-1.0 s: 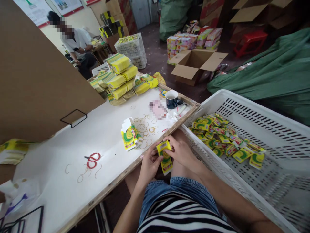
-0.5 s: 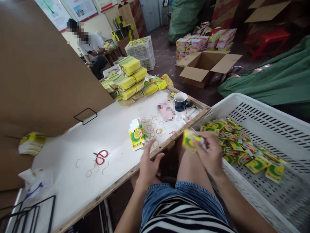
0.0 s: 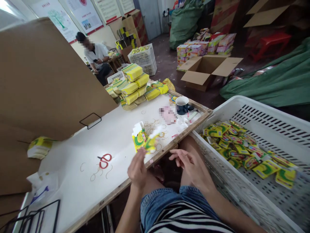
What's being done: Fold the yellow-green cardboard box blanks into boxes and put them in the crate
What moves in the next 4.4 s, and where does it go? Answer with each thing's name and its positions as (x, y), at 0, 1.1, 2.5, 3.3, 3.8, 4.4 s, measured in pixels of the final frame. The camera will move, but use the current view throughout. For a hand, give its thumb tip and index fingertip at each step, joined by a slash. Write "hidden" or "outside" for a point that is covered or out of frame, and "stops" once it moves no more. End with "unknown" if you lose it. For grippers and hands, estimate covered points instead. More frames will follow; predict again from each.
yellow-green cardboard box: (152, 142) (171, 156) (175, 163) (177, 162) hidden hidden
yellow-green cardboard box: (139, 137) (139, 137) (139, 137) (139, 137) (140, 139) (156, 140)
left hand: (143, 159)/(146, 151) (168, 155)/(162, 145) (172, 165)/(172, 151) (172, 159)/(171, 148) (141, 152)/(141, 146) (156, 164)/(160, 158)
right hand: (178, 150)/(171, 153) (172, 155)/(173, 158) (179, 161)/(175, 152) (181, 151)/(179, 150) unknown

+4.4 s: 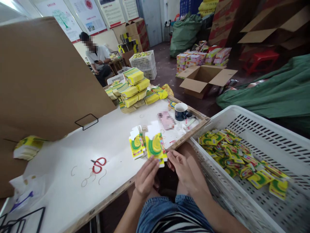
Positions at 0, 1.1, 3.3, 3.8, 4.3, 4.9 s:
yellow-green cardboard box: (155, 146) (166, 164) (176, 176) (174, 175) (208, 151) hidden
left hand: (154, 172)/(159, 165) (163, 161)/(164, 158) unknown
right hand: (168, 153)/(164, 157) (169, 163)/(169, 163) (177, 169)/(174, 161) (177, 167)/(173, 159) (208, 150)/(207, 145) (172, 162)/(169, 162)

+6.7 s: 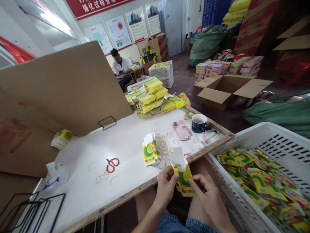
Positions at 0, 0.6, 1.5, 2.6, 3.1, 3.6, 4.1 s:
yellow-green cardboard box: (183, 175) (187, 180) (191, 177) (189, 178) (234, 164) hidden hidden
yellow-green cardboard box: (149, 151) (149, 151) (149, 151) (149, 151) (149, 151) (151, 148) (186, 163)
left hand: (181, 174)/(183, 169) (185, 182)/(176, 164) (187, 177)/(184, 164) (188, 176)/(184, 162) (172, 169)/(170, 156) (148, 161)/(153, 158) (179, 186)/(179, 173)
right hand: (189, 181)/(189, 182) (192, 181)/(192, 169) (196, 171)/(191, 162) (191, 172)/(188, 162) (232, 169)/(236, 166) (190, 172)/(186, 172) (191, 169)/(189, 169)

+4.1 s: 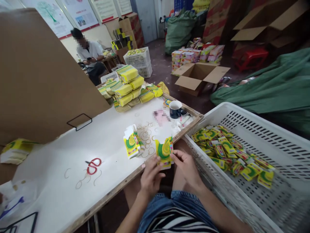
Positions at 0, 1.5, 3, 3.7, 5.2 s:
yellow-green cardboard box: (164, 150) (169, 164) hidden hidden hidden
yellow-green cardboard box: (131, 142) (131, 142) (133, 142) (158, 164) (168, 168)
left hand: (160, 171)/(159, 160) (168, 164)/(165, 151) (134, 157)/(134, 150) (149, 160)/(158, 155) (167, 169)/(162, 152)
right hand: (169, 154)/(168, 154) (175, 149)/(170, 145) (181, 148)/(180, 146) (162, 164)/(164, 158) (173, 151)/(172, 146)

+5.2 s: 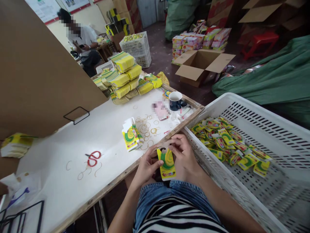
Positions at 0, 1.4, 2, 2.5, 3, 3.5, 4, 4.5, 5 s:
yellow-green cardboard box: (167, 162) (231, 127) hidden hidden hidden hidden hidden hidden hidden
yellow-green cardboard box: (130, 136) (131, 137) (166, 148) (161, 159) (162, 154) (164, 157) (169, 167) (167, 161) (166, 160)
left hand: (165, 163)/(161, 146) (137, 151)/(132, 140) (158, 168)/(159, 158) (157, 160)/(162, 154) (161, 154)/(160, 148) (163, 157)/(153, 144) (166, 166)/(160, 149) (166, 160)/(164, 147) (166, 159)/(163, 146)
right hand: (172, 146)/(171, 140) (204, 136)/(206, 128) (167, 151)/(166, 150) (163, 157)/(159, 155) (163, 156)/(164, 158) (166, 155)/(166, 143) (169, 152)/(165, 149) (168, 154)/(164, 146) (169, 155)/(166, 146)

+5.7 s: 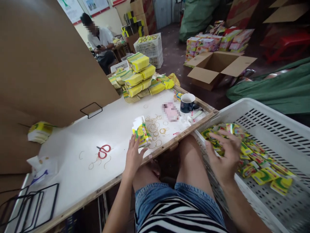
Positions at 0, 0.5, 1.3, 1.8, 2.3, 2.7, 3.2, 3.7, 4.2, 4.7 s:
yellow-green cardboard box: (140, 133) (169, 140) (170, 150) (176, 164) (175, 159) (175, 160) (182, 154) hidden hidden hidden
yellow-green cardboard box: hidden (141, 132) (141, 132) (141, 132) (141, 132) (141, 132) (141, 132) (158, 141) (167, 158) (169, 151)
left hand: (146, 147)/(143, 136) (164, 166)/(171, 162) (166, 150)/(161, 141) (172, 165)/(166, 145) (174, 160)/(171, 145) (175, 160)/(171, 144) (171, 156)/(167, 142) (144, 150)/(148, 143) (161, 156)/(168, 150) (167, 152)/(156, 141)
right hand: (207, 141)/(209, 135) (176, 146)/(172, 148) (174, 151)/(175, 153) (178, 151)/(176, 156) (176, 153)/(174, 145) (174, 153)/(173, 144) (187, 147)/(185, 145) (179, 146)/(173, 149) (173, 154)/(173, 154) (174, 152)/(174, 152)

